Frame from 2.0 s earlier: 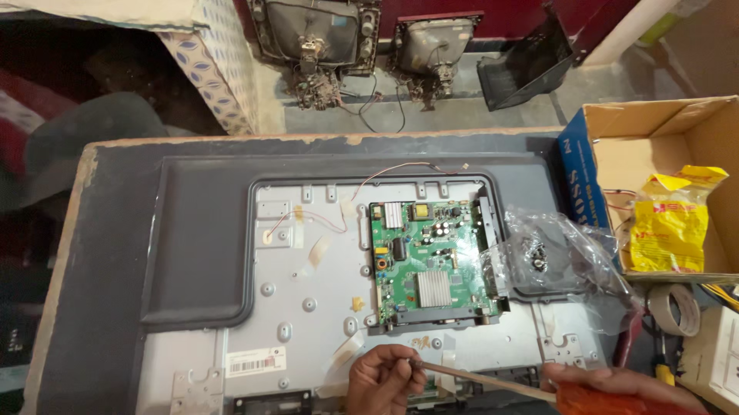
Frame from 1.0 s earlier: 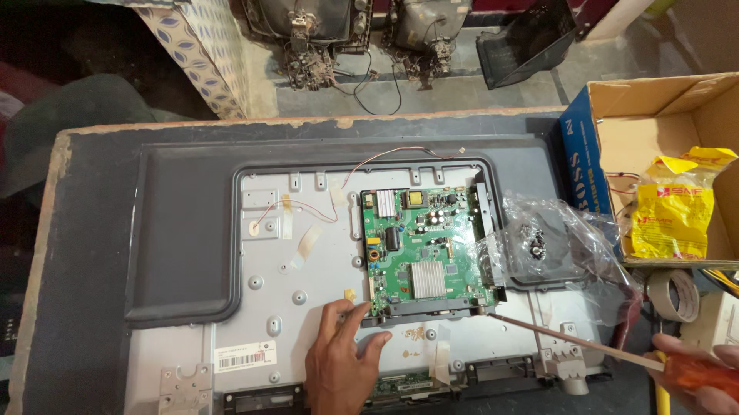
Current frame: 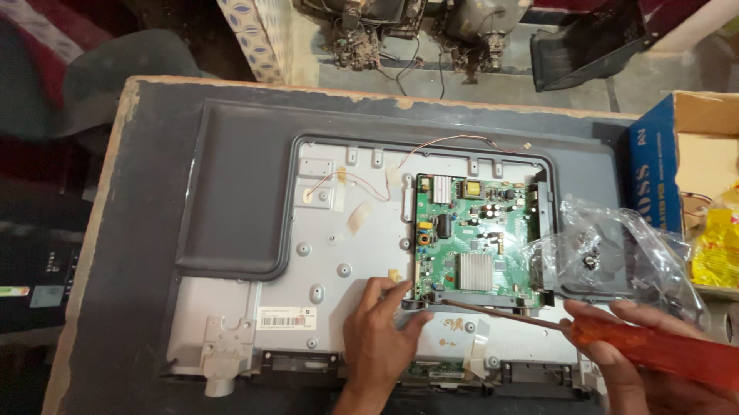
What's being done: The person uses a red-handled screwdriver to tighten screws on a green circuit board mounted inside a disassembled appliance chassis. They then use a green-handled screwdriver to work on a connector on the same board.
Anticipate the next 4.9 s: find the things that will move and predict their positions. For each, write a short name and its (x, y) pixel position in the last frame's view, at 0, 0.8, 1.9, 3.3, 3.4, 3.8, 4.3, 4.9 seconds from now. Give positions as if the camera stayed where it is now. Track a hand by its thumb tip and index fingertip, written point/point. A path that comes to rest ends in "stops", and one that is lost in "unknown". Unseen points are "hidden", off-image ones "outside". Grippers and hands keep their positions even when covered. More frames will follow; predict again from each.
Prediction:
red-handled screwdriver: (612, 337) (561, 318) outside (713, 335) (713, 335) (711, 325) (683, 311) (717, 320)
left hand: (434, 316)/(409, 282) (434, 310)/(411, 277) (433, 311)/(410, 280) (435, 311)/(409, 279) (435, 310)/(408, 279) (435, 310)/(410, 279) (439, 316)/(413, 281) (600, 333)/(603, 313)
right hand: (604, 329)/(624, 306) (543, 316)/(663, 289) outside (682, 326)/outside (678, 325)/outside (662, 320)/outside (635, 316)/outside (661, 318)/outside

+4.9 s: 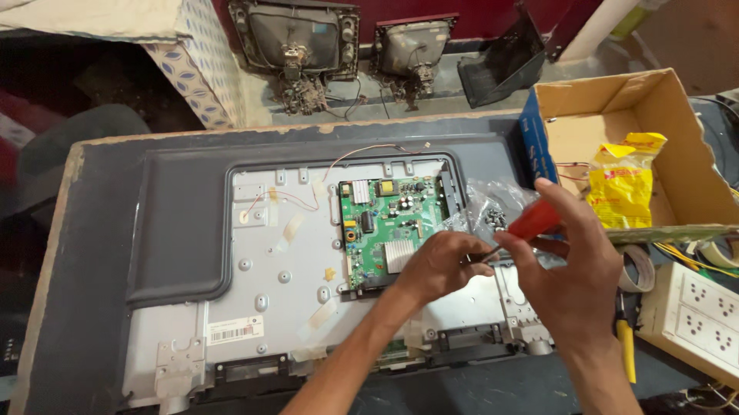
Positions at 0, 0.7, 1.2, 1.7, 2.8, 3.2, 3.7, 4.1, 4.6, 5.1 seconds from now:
red-handled screwdriver: (525, 225) (553, 238) (538, 232) (533, 238) (549, 243) (558, 244) (544, 243) (577, 260) (737, 326) (678, 265)
clear plastic bag: (493, 207) (493, 207) (493, 207) (493, 207) (493, 207) (493, 207) (493, 207) (493, 207) (493, 207) (517, 211)
left hand: (495, 274)/(495, 258) (489, 272)/(499, 265) (484, 273)/(507, 266) (482, 280)/(495, 259) (343, 290)/(346, 271) (345, 301)/(346, 271) (349, 298)/(345, 271) (349, 299)/(345, 269) (337, 304)/(342, 269) (491, 254)/(514, 222)
right hand: (500, 236)/(544, 178) (525, 251)/(578, 193) (504, 264)/(516, 212) (495, 264)/(490, 249) (488, 257)/(487, 245) (491, 257)/(484, 242) (488, 259)/(477, 250) (504, 259)/(502, 252) (640, 292)/(641, 290) (590, 239)/(591, 233)

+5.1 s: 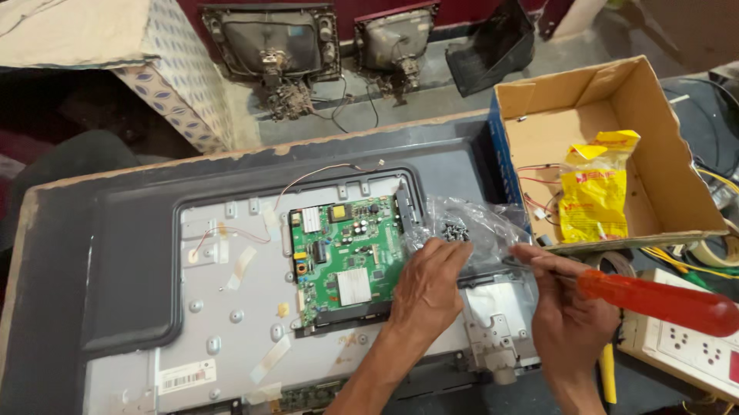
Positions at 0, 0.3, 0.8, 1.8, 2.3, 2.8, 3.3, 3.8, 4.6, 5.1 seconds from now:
red-handled screwdriver: (629, 294) (633, 286) (636, 266) (665, 265) (702, 284) outside (566, 384) hidden hidden hidden
clear plastic bag: (473, 228) (477, 226) (473, 232) (491, 225) (492, 230) (480, 230) (466, 229) stops
yellow plastic packet: (595, 190) (595, 190) (595, 190) (595, 190) (595, 190) (595, 190) (595, 190) (595, 190) (595, 174) (587, 156)
left hand: (444, 279)/(465, 244) (449, 263)/(465, 225) (438, 252)/(452, 233) (438, 231)/(475, 206) (453, 223)/(485, 196) (442, 242)/(455, 216) (499, 362)/(496, 340) (480, 338)/(480, 329) unknown
right hand: (538, 265)/(539, 259) (546, 256)/(548, 252) (549, 242)/(553, 237) (576, 235)/(582, 231) (606, 248)/(603, 242) (635, 282)/(641, 276) (487, 366)/(491, 354) (524, 337)/(511, 312) (602, 194)/(567, 189) (598, 164)/(574, 153)

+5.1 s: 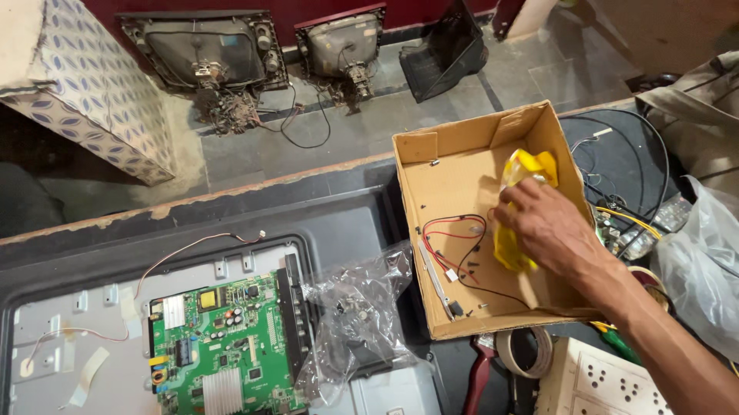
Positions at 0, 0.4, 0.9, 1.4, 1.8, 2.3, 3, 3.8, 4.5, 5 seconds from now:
clear plastic bag: (356, 320) (356, 320) (356, 320) (348, 312) (360, 310) (364, 321) (374, 306) (374, 306) (374, 306) (373, 296)
yellow plastic packet: (518, 207) (485, 199) (493, 207) stops
right hand: (521, 229)/(496, 214) (538, 201)/(528, 181) (394, 412)/(380, 391) (353, 336)/(350, 313) (344, 347)/(339, 336) (387, 357)/(379, 333) outside outside outside outside

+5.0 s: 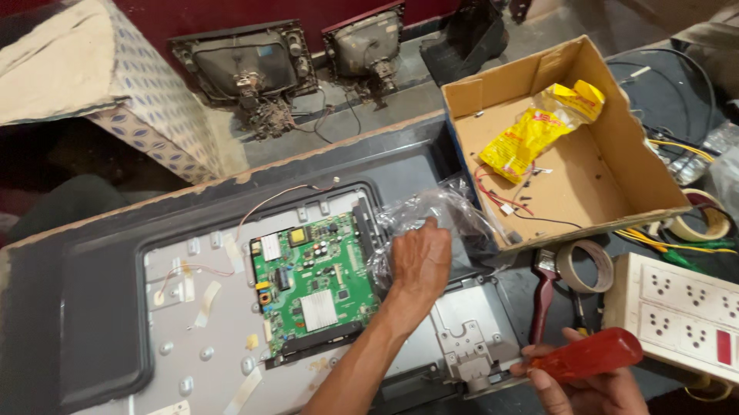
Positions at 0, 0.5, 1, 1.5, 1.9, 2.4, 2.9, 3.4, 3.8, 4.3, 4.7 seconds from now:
red-handled screwdriver: (572, 362) (597, 374) (600, 383) (581, 398) (568, 398) (490, 395) (412, 380) (405, 372) (361, 374) (322, 351) (366, 318)
clear plastic bag: (436, 222) (416, 240) stops
left hand: (436, 245)/(436, 247) (431, 284)/(441, 274) (361, 367)/(367, 355) (355, 386)/(360, 372) (358, 401)/(362, 383) (335, 389)/(319, 362) (309, 359)/(309, 342) (308, 362)/(307, 341) (306, 362)/(307, 342) (345, 361)/(340, 343) (351, 353)/(350, 339)
right hand: (543, 368)/(573, 336) (567, 365)/(572, 350) (624, 342)/(579, 348) (594, 399)/(584, 362) (551, 394)/(563, 373) (467, 393)/(475, 374) (401, 374)/(453, 386) (394, 361)/(439, 376) (355, 368)/(377, 361) (317, 364)/(324, 318) (346, 345)/(343, 314)

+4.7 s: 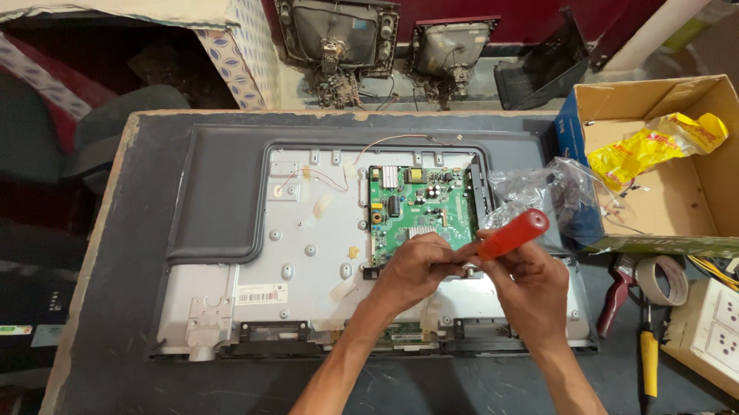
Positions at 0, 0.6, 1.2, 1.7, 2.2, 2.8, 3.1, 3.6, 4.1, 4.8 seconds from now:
red-handled screwdriver: (505, 239) (508, 236) (519, 234) (507, 246) (505, 241) (491, 258) (511, 279) (403, 272) (358, 281) (401, 285)
clear plastic bag: (535, 194) (535, 194) (535, 194) (535, 194) (535, 194) (535, 194) (535, 194) (535, 194) (531, 203) (537, 209)
left hand: (462, 274)/(463, 263) (433, 263)/(439, 248) (367, 275)/(370, 254) (367, 272)/(371, 257) (366, 272)/(371, 257) (366, 274)/(371, 257) (376, 279)/(376, 251) (435, 286)/(437, 276) (395, 290)/(399, 288) (435, 306)/(428, 296)
right hand: (477, 258)/(481, 232) (467, 261)/(463, 249) (465, 263)/(460, 248) (461, 263)/(458, 252) (461, 265)/(454, 248) (460, 264)/(456, 256) (469, 275)/(472, 263) (509, 275)/(504, 265) (539, 215)/(537, 214) (551, 243)/(548, 239)

